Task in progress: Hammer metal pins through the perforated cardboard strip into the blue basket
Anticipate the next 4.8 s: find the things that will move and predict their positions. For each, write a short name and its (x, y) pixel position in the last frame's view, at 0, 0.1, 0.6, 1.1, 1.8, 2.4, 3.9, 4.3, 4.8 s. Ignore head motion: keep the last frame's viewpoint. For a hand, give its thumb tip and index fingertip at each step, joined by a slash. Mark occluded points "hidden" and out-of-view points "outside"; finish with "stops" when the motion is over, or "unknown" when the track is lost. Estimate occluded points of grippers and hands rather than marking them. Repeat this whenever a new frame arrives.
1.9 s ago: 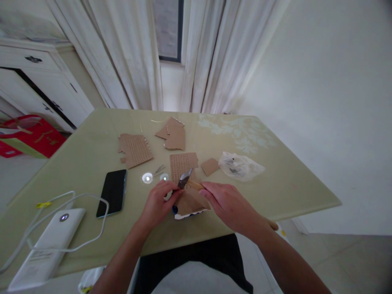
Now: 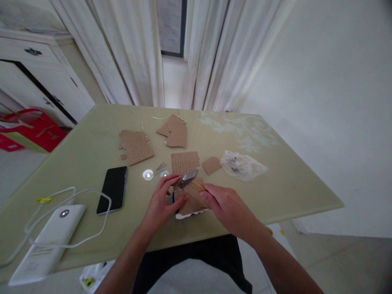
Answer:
wooden-handled hammer: (196, 185) (194, 190) (191, 190) (209, 199) (210, 202) (210, 203) (210, 203) (209, 203) (208, 191)
small metal pin: hidden hidden hidden hidden (164, 170) (183, 178) (187, 187) stops
left hand: (183, 194)/(181, 179) (184, 195)/(180, 178) (183, 195)/(180, 178) (186, 202)/(178, 176) (162, 171)/(162, 174) (180, 179)/(181, 175) (182, 185)/(184, 187) (183, 185)/(185, 189) (186, 187)/(187, 189)
right hand: (201, 193)/(199, 198) (199, 195)/(199, 202) (196, 196)/(195, 202) (215, 203)/(213, 212) (214, 206)/(211, 212) (215, 208)/(210, 213) (214, 208)/(208, 211) (215, 208)/(209, 212) (215, 197)/(211, 200)

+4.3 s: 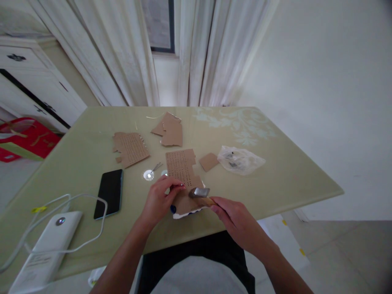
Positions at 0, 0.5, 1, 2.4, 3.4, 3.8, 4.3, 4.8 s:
wooden-handled hammer: (207, 200) (205, 189) (198, 180) (194, 187) (195, 188) (203, 197) (205, 197) (207, 204)
left hand: (180, 184)/(182, 188) (182, 186)/(184, 188) (182, 186)/(183, 188) (187, 196)/(184, 184) (185, 195)/(177, 173) (172, 180)/(170, 168) (159, 168)/(160, 169) (159, 168)/(161, 169)
right hand: (212, 205)/(207, 209) (212, 195)/(208, 197) (204, 187)/(199, 185) (202, 191)/(201, 195) (200, 195)/(198, 198) (208, 203)/(207, 210) (209, 202)/(208, 210) (210, 209)/(205, 207)

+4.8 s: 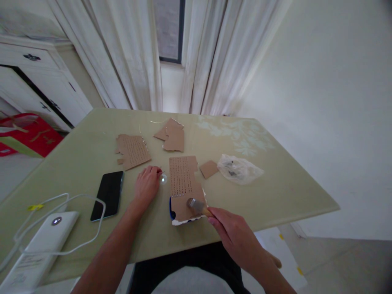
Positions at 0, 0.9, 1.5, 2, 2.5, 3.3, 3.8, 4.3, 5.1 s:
wooden-handled hammer: (206, 212) (208, 214) (208, 215) (208, 216) (208, 216) (204, 189) (201, 193) stops
small metal pin: (161, 171) (185, 190) (186, 190) (187, 192) (187, 193) (187, 193) (186, 194) (188, 193) hidden
left hand: (159, 172)/(161, 173) (183, 190)/(183, 191) (183, 193)/(184, 193) (184, 194)/(185, 193) (185, 195)/(186, 196) (184, 195)/(186, 196) (184, 195)/(185, 196) (185, 195)/(187, 196) (189, 202)/(184, 183)
right hand: (209, 216)/(203, 215) (212, 219)/(204, 218) (211, 220)/(204, 219) (212, 220)/(204, 219) (212, 221)/(204, 221) (209, 197)/(204, 196) (209, 198)/(205, 201) (209, 199)/(203, 196) (204, 200)/(200, 200)

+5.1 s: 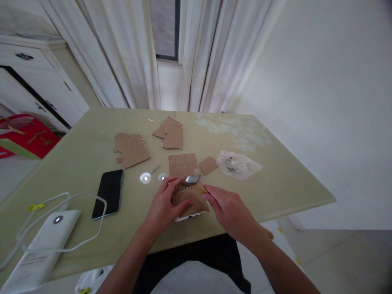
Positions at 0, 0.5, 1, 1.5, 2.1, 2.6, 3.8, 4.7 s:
wooden-handled hammer: (200, 188) (194, 192) (205, 206) (207, 208) (210, 217) (210, 218) (210, 219) (210, 188)
small metal pin: hidden hidden hidden hidden (152, 170) (185, 187) (190, 189) (190, 189)
left hand: (188, 198)/(183, 179) (186, 197)/(177, 176) (187, 202)/(176, 176) (153, 171)/(150, 171) (149, 171)/(151, 171) (180, 186)/(180, 186) (189, 191)/(189, 192) (189, 192)/(189, 195)
right hand: (203, 195)/(200, 196) (198, 197)/(196, 202) (211, 208)/(208, 215) (212, 213)/(209, 219) (215, 222)/(207, 222) (215, 223)/(207, 221) (215, 223)/(207, 221) (216, 195)/(209, 195)

